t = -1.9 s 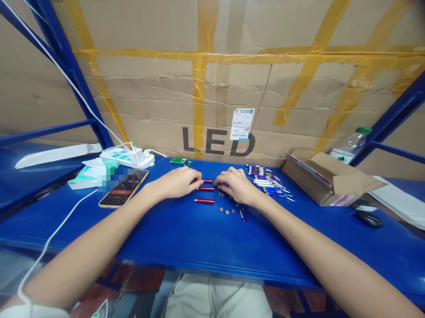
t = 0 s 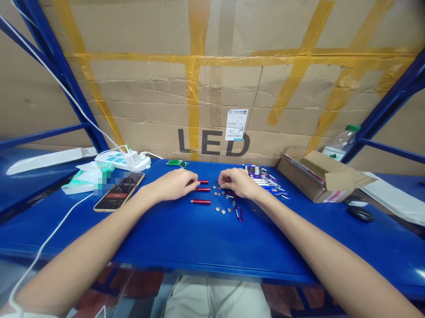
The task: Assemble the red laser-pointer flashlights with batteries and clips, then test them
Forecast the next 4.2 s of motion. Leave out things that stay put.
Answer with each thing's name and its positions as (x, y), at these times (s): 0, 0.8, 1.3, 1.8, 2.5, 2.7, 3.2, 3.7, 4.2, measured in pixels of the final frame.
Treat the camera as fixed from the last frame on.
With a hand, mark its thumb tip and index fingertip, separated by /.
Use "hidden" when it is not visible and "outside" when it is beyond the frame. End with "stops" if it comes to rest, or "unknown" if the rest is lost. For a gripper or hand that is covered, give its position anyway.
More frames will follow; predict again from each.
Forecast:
red laser-pointer barrel: (201, 202) (203, 202) (202, 191) (206, 176) (205, 189) (205, 192) (212, 200) stops
silver button battery: (217, 209) (217, 209) (217, 209) (217, 209) (218, 205) (218, 204) (214, 199) (214, 195) hidden
left hand: (200, 183)/(191, 190) (205, 202)/(202, 201) (201, 195)/(201, 194) (210, 177)/(208, 174) (207, 193)/(206, 188) (208, 197)/(208, 191) (214, 205)/(213, 202) stops
right hand: (222, 186)/(221, 186) (230, 193)/(225, 191) (224, 210)/(219, 204) (223, 211)/(216, 204) (221, 207)/(215, 201) (223, 204)/(217, 198) (219, 198)/(213, 187) stops

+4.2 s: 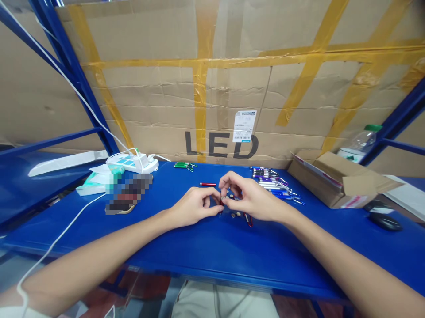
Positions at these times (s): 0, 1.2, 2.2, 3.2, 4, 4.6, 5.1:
silver button battery: (233, 215) (233, 215) (225, 201) hidden hidden hidden hidden
silver button battery: (238, 214) (238, 214) (238, 214) (238, 214) (227, 198) hidden hidden
right hand: (225, 200)/(221, 191) (239, 217)/(232, 211) (229, 203)/(227, 194) (241, 205)/(235, 199) (236, 200)/(230, 193) (226, 198)/(224, 192) (241, 188)/(236, 187)

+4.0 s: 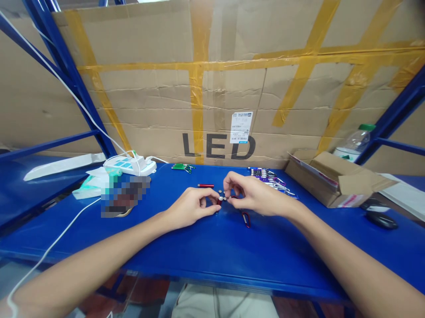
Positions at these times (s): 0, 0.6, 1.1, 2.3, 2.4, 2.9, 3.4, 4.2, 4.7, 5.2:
red laser-pointer barrel: (218, 201) (218, 202) (217, 201) (215, 197) (216, 198) (215, 198) (211, 198) (214, 192) (213, 192) (213, 195)
left hand: (220, 207)/(221, 202) (221, 209)/(221, 206) (220, 206)/(222, 200) (219, 201)/(223, 197) (219, 201)/(223, 197) (220, 202)/(221, 199) (217, 201)/(218, 198) (217, 192)/(221, 193) (216, 191)/(215, 201) (218, 194)/(216, 204)
right hand: (234, 201)/(228, 194) (223, 200)/(222, 193) (239, 189)/(234, 188) (227, 191)/(223, 188) (226, 191)/(222, 188) (226, 195)/(219, 190) (223, 195)/(218, 189) (223, 189)/(223, 191) (222, 191)/(224, 193) (223, 194)/(223, 197)

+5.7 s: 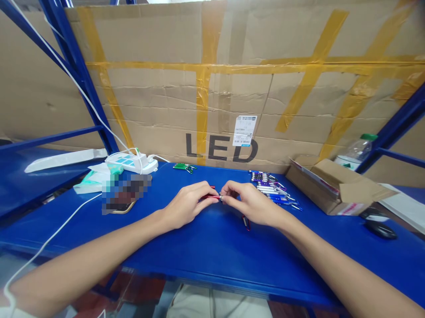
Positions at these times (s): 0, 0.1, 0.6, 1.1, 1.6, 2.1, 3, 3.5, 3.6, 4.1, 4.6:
red carabiner clip with end cap: (246, 223) (246, 223) (246, 223) (246, 223) (246, 223) (246, 221) (237, 196) (237, 194) (237, 194) (231, 195) (231, 196)
right hand: (222, 198)/(223, 201) (221, 198)/(223, 202) (217, 198)/(223, 199) (223, 193)/(223, 197) (219, 199)/(225, 204) (240, 211)/(250, 213) (228, 185)/(230, 191) (228, 184)/(229, 189) (227, 183)/(229, 190) (223, 185)/(228, 195) (222, 185)/(228, 194)

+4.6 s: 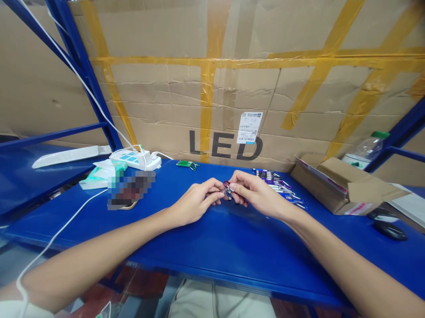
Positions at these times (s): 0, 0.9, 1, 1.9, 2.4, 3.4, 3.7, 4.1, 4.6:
red laser-pointer barrel: (218, 192) (220, 192) (222, 198) (227, 221) stops
red laser-pointer barrel: hidden hidden hidden (216, 192) (212, 191) (215, 187) (219, 194) (220, 198) (221, 201)
red carabiner clip with end cap: (236, 193) (242, 198) (246, 200) (248, 227) stops
left hand: (225, 193)/(225, 193) (224, 195)/(225, 192) (225, 199)/(225, 197) (226, 213)/(226, 215) (211, 192)/(212, 191) (219, 193)/(219, 188) (224, 202)/(223, 196) (225, 207)/(223, 203) (227, 209)/(223, 204)
right hand: (227, 183)/(232, 191) (240, 192)/(248, 201) (241, 195)/(253, 204) (238, 194)/(244, 200) (228, 200)/(222, 196) (230, 199)/(223, 196) (236, 186)/(230, 177) (229, 195)/(220, 182) (227, 198)/(218, 183)

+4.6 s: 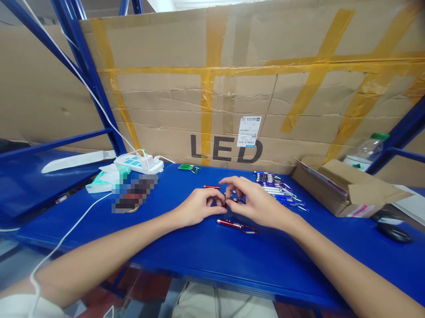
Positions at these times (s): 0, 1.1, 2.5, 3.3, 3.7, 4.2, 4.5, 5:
left hand: (229, 211)/(224, 207) (228, 212)/(228, 207) (226, 207)/(226, 200) (225, 204)/(227, 199) (226, 204)/(227, 198) (225, 201)/(227, 196) stops
right hand: (228, 200)/(219, 185) (227, 200)/(218, 187) (234, 203)/(223, 194) (230, 196)/(222, 182) (231, 196)/(221, 183) (239, 195)/(232, 187) (233, 197)/(231, 191) (243, 198)/(235, 195)

